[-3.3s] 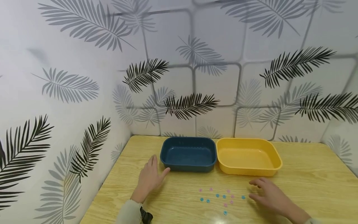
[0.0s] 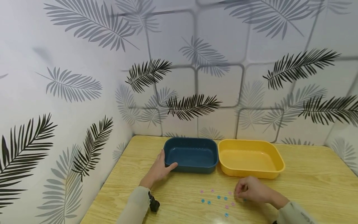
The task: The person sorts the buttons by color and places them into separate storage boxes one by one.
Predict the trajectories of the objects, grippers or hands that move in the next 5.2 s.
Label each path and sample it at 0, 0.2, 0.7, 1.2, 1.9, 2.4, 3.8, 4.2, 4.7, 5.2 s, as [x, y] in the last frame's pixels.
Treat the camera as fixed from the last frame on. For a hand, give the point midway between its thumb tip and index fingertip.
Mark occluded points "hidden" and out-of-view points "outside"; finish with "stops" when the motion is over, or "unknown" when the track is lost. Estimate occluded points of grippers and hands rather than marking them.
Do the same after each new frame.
small pink button: [235, 196] [236, 191] [233, 182] [224, 174] [216, 163] [210, 159] [206, 154] [206, 152] [210, 160] [210, 160]
right hand: [232, 188] [233, 185] [229, 176] [221, 168] [213, 159] [209, 155] [204, 150] [205, 148] [205, 145] [210, 147]

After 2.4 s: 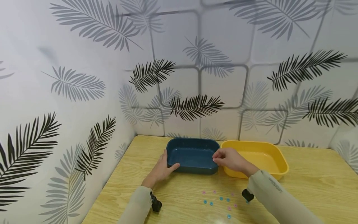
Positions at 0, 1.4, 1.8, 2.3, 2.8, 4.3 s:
small pink button: [214, 160] [209, 155] [209, 153] [214, 161] stops
right hand: [212, 156] [207, 151] [207, 149] [208, 146] [213, 148] [228, 186]

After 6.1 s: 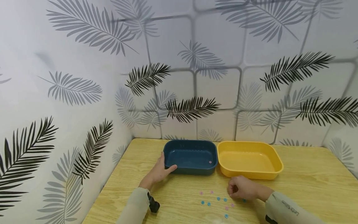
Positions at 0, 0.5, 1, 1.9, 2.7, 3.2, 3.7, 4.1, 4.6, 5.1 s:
small pink button: [229, 195] [230, 190] [224, 185] [214, 161] [209, 158] [206, 156] [205, 156] [203, 163] stops
right hand: [227, 188] [227, 183] [221, 178] [212, 157] [207, 155] [205, 153] [204, 152] [204, 151] [210, 155] [223, 176]

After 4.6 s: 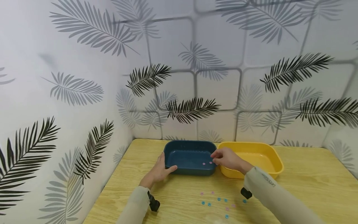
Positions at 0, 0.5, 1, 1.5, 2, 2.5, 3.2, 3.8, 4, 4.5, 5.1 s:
small pink button: [233, 205] [233, 205] [233, 205] [233, 205] [233, 205] [232, 205] [232, 205] [232, 193] [232, 191] [231, 189] [227, 184]
right hand: [210, 155] [223, 176] [229, 194] [228, 199] [228, 198] [228, 199] [229, 198] [229, 186] [228, 184] [228, 183] [223, 178]

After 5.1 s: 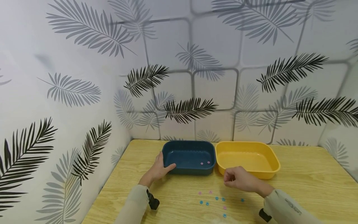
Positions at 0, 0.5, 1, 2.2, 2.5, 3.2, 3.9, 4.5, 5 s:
small pink button: [225, 183] [220, 175] [215, 167] [208, 157] [207, 156] [206, 154] [205, 152] [205, 152] [206, 164]
right hand: [221, 177] [217, 170] [214, 163] [207, 154] [206, 153] [204, 150] stops

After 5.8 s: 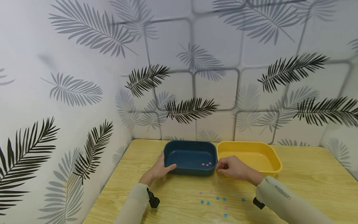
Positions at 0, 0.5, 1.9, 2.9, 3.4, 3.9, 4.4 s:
small pink button: [226, 207] [226, 207] [224, 208] [224, 207] [224, 199] [225, 188] [226, 179]
right hand: [215, 166] [221, 191] [220, 201] [221, 200] [222, 193] [222, 182] [222, 173]

